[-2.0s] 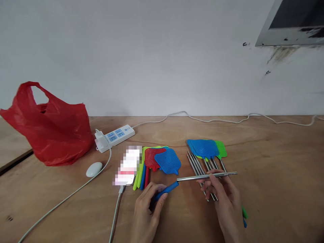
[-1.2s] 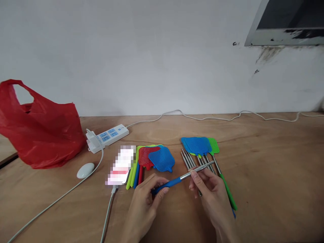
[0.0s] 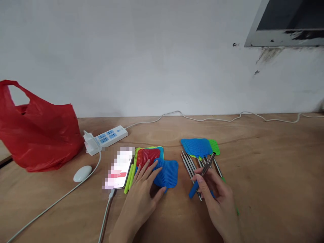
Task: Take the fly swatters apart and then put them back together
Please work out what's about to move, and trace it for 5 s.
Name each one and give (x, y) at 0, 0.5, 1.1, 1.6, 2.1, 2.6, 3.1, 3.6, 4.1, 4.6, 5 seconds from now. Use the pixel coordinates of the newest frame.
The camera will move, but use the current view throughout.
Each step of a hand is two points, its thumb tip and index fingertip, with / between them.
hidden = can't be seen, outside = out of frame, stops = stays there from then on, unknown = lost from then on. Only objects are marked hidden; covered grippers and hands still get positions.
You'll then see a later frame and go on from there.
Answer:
blue swatter handle grip: (194, 190) (193, 188) (193, 189) (192, 190) (193, 190) (194, 190) (198, 188) (203, 186) (207, 184) (210, 185) (211, 186)
metal telescopic rod: (208, 165) (204, 159) (204, 160) (204, 160) (206, 160) (207, 160) (188, 163) (180, 170) (183, 168) (184, 170) (185, 171)
blue mesh swatter head: (167, 173) (166, 184) (169, 186) (171, 189) (173, 189) (173, 191) (162, 154) (157, 153) (156, 152) (157, 155) (158, 155)
left hand: (162, 187)/(163, 168) (161, 200)/(162, 178) (165, 206)/(164, 186) (164, 208)/(166, 190) (170, 212)/(166, 188) (168, 215)/(170, 184) (165, 164)/(159, 150) (162, 162)/(154, 148) (156, 154)/(149, 139) (158, 157)/(153, 142) (158, 158)/(152, 143)
right hand: (197, 176)/(194, 173) (194, 174)/(191, 172) (193, 173)/(191, 172) (193, 173)/(190, 173) (195, 174)/(191, 173) (196, 174)/(192, 174) (194, 173)/(188, 168) (189, 175)/(184, 175) (193, 174)/(186, 172) (193, 176)/(188, 173) (194, 176)/(189, 174)

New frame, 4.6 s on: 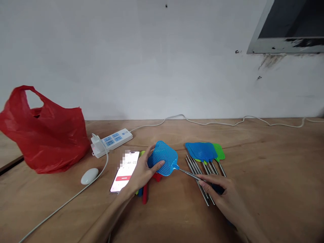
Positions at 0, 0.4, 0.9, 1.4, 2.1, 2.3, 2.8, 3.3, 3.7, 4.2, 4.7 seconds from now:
blue swatter handle grip: (218, 189) (219, 190) (215, 189) (196, 183) (172, 176) (167, 178) (168, 187) hidden hidden hidden hidden
metal telescopic rod: (190, 174) (192, 175) (192, 176) (190, 170) (186, 164) (183, 167) (185, 179) (183, 180) (182, 181) (180, 184) (180, 187)
blue mesh swatter head: (164, 159) (165, 158) (166, 160) (166, 154) (209, 143) (208, 151) (208, 166) (212, 164) (211, 157) (210, 162) (213, 162)
left hand: (165, 160)/(160, 145) (165, 161)/(159, 146) (167, 163)/(160, 148) (160, 154)/(157, 143) (179, 177)/(175, 183) (175, 178)/(171, 183) (173, 187)/(170, 189) (177, 188)/(172, 195) (171, 188)/(167, 196) (171, 193)/(165, 202) (170, 196)/(164, 203)
right hand: (200, 180)/(195, 177) (202, 180)/(196, 178) (198, 179)/(193, 179) (187, 171)/(191, 180) (191, 157)/(186, 158) (188, 172)/(183, 171) (195, 174)/(195, 175) (192, 172)/(190, 176) (195, 169)/(193, 173) (189, 177)/(191, 181) (190, 183)/(189, 182)

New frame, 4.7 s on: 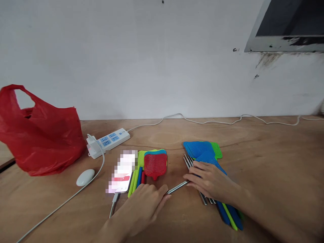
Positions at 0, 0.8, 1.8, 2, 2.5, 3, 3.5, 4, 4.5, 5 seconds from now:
blue swatter handle grip: hidden hidden (155, 196) (161, 196) (152, 198) (154, 197) (155, 192) (188, 204) (233, 203) (233, 203)
metal telescopic rod: (178, 187) (177, 186) (176, 187) (175, 190) (175, 188) (175, 185) (176, 179) (197, 171) (215, 172) hidden
blue mesh swatter head: (210, 162) (215, 161) (221, 165) (213, 171) (206, 175) (207, 169) (206, 164) (209, 142) (203, 148) (203, 148)
left hand: (168, 196)/(162, 204) (165, 198)/(161, 201) (157, 197)/(152, 203) (162, 199)/(159, 202) (156, 197)/(152, 206) (157, 195)/(153, 206) (159, 190)/(157, 200) (171, 188)/(171, 196) (144, 181)/(139, 188) (146, 189)/(139, 195)
right hand: (187, 183)/(186, 182) (200, 175)/(190, 178) (200, 177)/(193, 181) (193, 186)/(185, 188) (195, 184)/(186, 173) (203, 160)/(206, 168) (206, 153)/(208, 160) (199, 155)/(194, 160) (205, 154)/(212, 162) (187, 166)/(192, 169)

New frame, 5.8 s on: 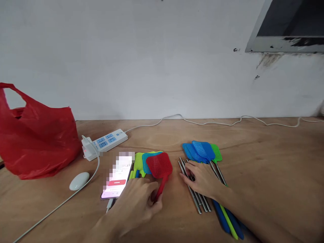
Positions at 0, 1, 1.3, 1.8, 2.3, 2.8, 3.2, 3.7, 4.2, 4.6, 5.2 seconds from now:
blue mesh swatter head: (204, 151) (192, 151) (194, 151) (199, 153) stops
red swatter handle grip: (160, 190) (160, 178) (161, 178) (158, 182) (162, 185) (167, 190) (167, 191) (165, 189) (167, 188) (171, 189) (211, 197)
metal telescopic rod: (190, 188) (190, 188) (190, 188) (190, 188) (186, 184) (196, 168) (195, 169) (191, 168) (189, 171) (193, 175) (197, 163)
bunch of blue and green fly swatters: (213, 177) (205, 182) (203, 182) (204, 185) stops
left hand: (156, 194)/(151, 203) (159, 182)/(152, 190) (158, 184)/(152, 191) (155, 186)/(150, 191) (157, 192)/(152, 195) (161, 198)/(157, 197) (163, 196)/(157, 197) (161, 192)/(156, 195) (163, 191)/(158, 193) (167, 193)/(161, 197) (161, 180)/(163, 169)
right hand: (183, 172)/(189, 177) (193, 166)/(196, 163) (193, 163)/(196, 162) (177, 192)/(183, 188) (184, 185)/(190, 187) (193, 159)/(190, 166) (190, 162)/(190, 163) (196, 157)/(190, 162) (187, 167)/(188, 167) (183, 174)/(184, 174) (195, 156)/(191, 164)

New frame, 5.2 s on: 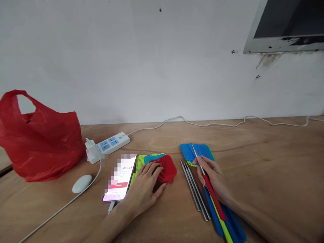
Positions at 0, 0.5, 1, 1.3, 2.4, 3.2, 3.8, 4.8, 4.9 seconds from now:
red swatter handle grip: (214, 197) (216, 200) (220, 203) (224, 205) (225, 204) (225, 205) (166, 197) hidden hidden
metal telescopic rod: (198, 159) (195, 163) (190, 170) (187, 181) (187, 181) (190, 179) (185, 172) (176, 181) (179, 183)
red mesh swatter head: (165, 169) (165, 173) (163, 170) (159, 163) (155, 163) (161, 159) (204, 146) (198, 167) (207, 160)
left hand: (163, 183)/(166, 171) (165, 187)/(163, 175) (166, 183)/(160, 170) (163, 172)/(156, 163) (152, 160)/(150, 149) (150, 159)/(145, 145) (171, 179)/(168, 193) (170, 187)/(166, 201) (171, 190)/(168, 201)
right hand: (197, 156)/(194, 165) (194, 158)/(192, 170) (189, 165)/(184, 164) (187, 179)/(183, 180) (185, 180)/(186, 182) (186, 174)/(187, 179) (191, 165)/(184, 163) (189, 176)/(180, 173) (187, 180)/(186, 180)

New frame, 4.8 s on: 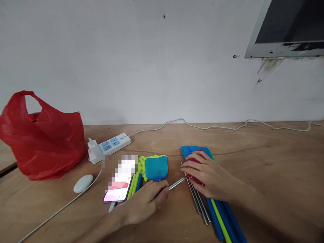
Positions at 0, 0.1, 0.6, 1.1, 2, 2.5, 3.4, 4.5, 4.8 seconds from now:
red swatter handle grip: hidden hidden hidden hidden hidden hidden hidden (148, 200) (158, 202)
metal telescopic rod: (177, 183) (180, 185) (181, 180) (178, 191) (181, 193) (181, 195) (177, 196) (172, 192) (174, 194)
red mesh swatter head: (198, 170) (208, 163) (208, 153) (210, 168) (218, 170) (217, 171) (226, 166) (211, 177) (206, 180)
left hand: (171, 189)/(166, 203) (172, 192)/(168, 203) (166, 192)/(163, 198) (169, 199)/(166, 204) (169, 202)/(165, 210) (170, 203)/(166, 211) (157, 208)/(151, 220) (153, 202)/(149, 209) (164, 201)/(159, 208)
right hand: (190, 178)/(181, 175) (187, 183)/(186, 182) (193, 174)/(196, 179) (184, 185)/(187, 188) (192, 186)/(192, 191) (187, 190)/(193, 195) (199, 182)/(204, 188) (207, 165)/(207, 169) (201, 167)/(202, 173)

